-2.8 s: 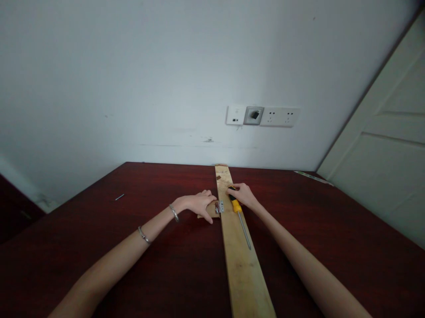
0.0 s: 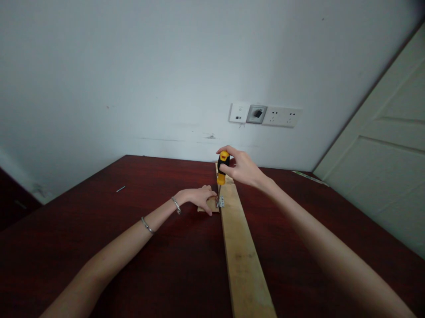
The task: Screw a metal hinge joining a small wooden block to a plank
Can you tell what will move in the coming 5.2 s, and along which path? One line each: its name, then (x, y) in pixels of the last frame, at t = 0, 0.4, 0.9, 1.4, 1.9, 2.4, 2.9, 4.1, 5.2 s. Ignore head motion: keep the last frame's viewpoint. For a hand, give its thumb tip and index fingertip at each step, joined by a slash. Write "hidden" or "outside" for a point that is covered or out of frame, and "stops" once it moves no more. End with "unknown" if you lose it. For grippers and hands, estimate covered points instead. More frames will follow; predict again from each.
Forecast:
right hand: (219, 164)/(216, 155) (217, 163)/(216, 160) (216, 169)/(214, 162) (217, 170)/(211, 159) (213, 168)/(210, 157) (215, 167)/(211, 158) (214, 166)/(210, 153) (217, 165)/(214, 153) (221, 159)/(215, 147)

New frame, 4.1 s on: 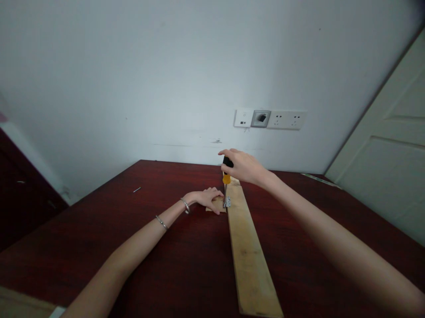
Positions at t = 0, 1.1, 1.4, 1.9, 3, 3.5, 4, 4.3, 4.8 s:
yellow and black screwdriver: (226, 179) (227, 175) (229, 166) (233, 159) (246, 183) (248, 184) (251, 193) (247, 196) (245, 197)
long silver screw: (224, 202) (221, 200) (221, 193) (219, 190) (112, 199) stops
left hand: (220, 215)/(224, 200) (219, 216)/(224, 198) (220, 199)/(223, 190) (221, 194)/(221, 193) (127, 193)/(123, 193) unknown
right hand: (222, 166)/(220, 155) (226, 161)/(220, 150) (232, 152)/(226, 140) (237, 141)/(235, 128) (241, 159)/(242, 158) (244, 162)/(244, 164) (248, 175)/(249, 180) (248, 180)/(250, 186) (247, 181)/(249, 187)

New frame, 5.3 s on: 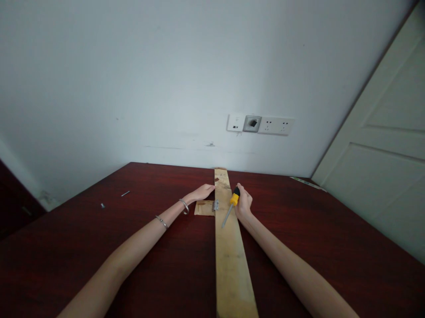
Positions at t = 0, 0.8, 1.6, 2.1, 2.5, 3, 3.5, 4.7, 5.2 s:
yellow and black screwdriver: (234, 201) (239, 187) (224, 175) (222, 177) (222, 177) stops
right hand: (239, 185)/(239, 190) (249, 170)/(247, 174) (227, 158)/(232, 148) (223, 161)/(228, 150) (222, 162)/(226, 151) (221, 162)/(225, 151) (218, 164)/(216, 155) (213, 166)/(211, 158) (214, 167)/(212, 157)

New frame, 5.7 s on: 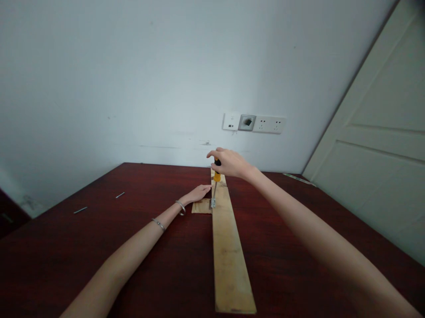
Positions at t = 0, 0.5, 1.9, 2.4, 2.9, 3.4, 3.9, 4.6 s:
yellow and black screwdriver: (217, 178) (216, 177) (231, 187) (226, 203) stops
left hand: (213, 188)/(218, 188) (213, 188)/(218, 187) (210, 195)/(210, 192) (213, 201)/(213, 200) stops
right hand: (212, 165)/(208, 156) (210, 167)/(210, 157) (227, 168)/(227, 165) (220, 186)/(220, 183) (220, 188)/(220, 184) stops

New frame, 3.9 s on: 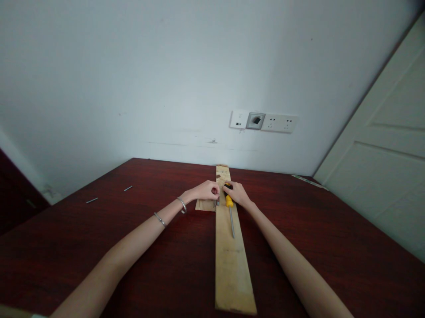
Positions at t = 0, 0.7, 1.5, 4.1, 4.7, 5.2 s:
yellow and black screwdriver: (230, 203) (229, 203) (229, 203) (229, 204) (229, 203) (233, 193)
silver screw: (218, 199) (218, 198) (218, 196) (116, 189) stops
right hand: (224, 187)/(223, 185) (224, 187)/(223, 184) (224, 187)/(223, 185) (223, 188)/(224, 185) (224, 187)/(224, 186) (231, 174)/(230, 174)

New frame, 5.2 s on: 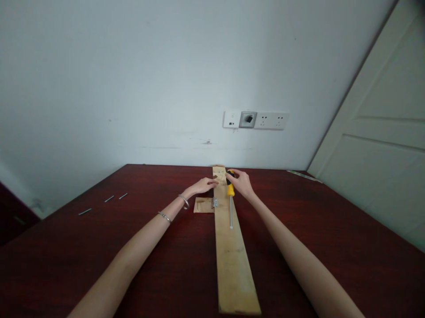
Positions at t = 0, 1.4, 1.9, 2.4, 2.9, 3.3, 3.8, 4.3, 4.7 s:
yellow and black screwdriver: (230, 193) (220, 177) (220, 177) (219, 177) (218, 179) stops
left hand: (217, 185)/(219, 185) (216, 186)/(216, 191) stops
right hand: (227, 174)/(227, 174) (218, 162)/(220, 149) (218, 162)/(221, 149) (217, 163)/(219, 149) (215, 165)/(217, 151) (213, 169)/(211, 156) stops

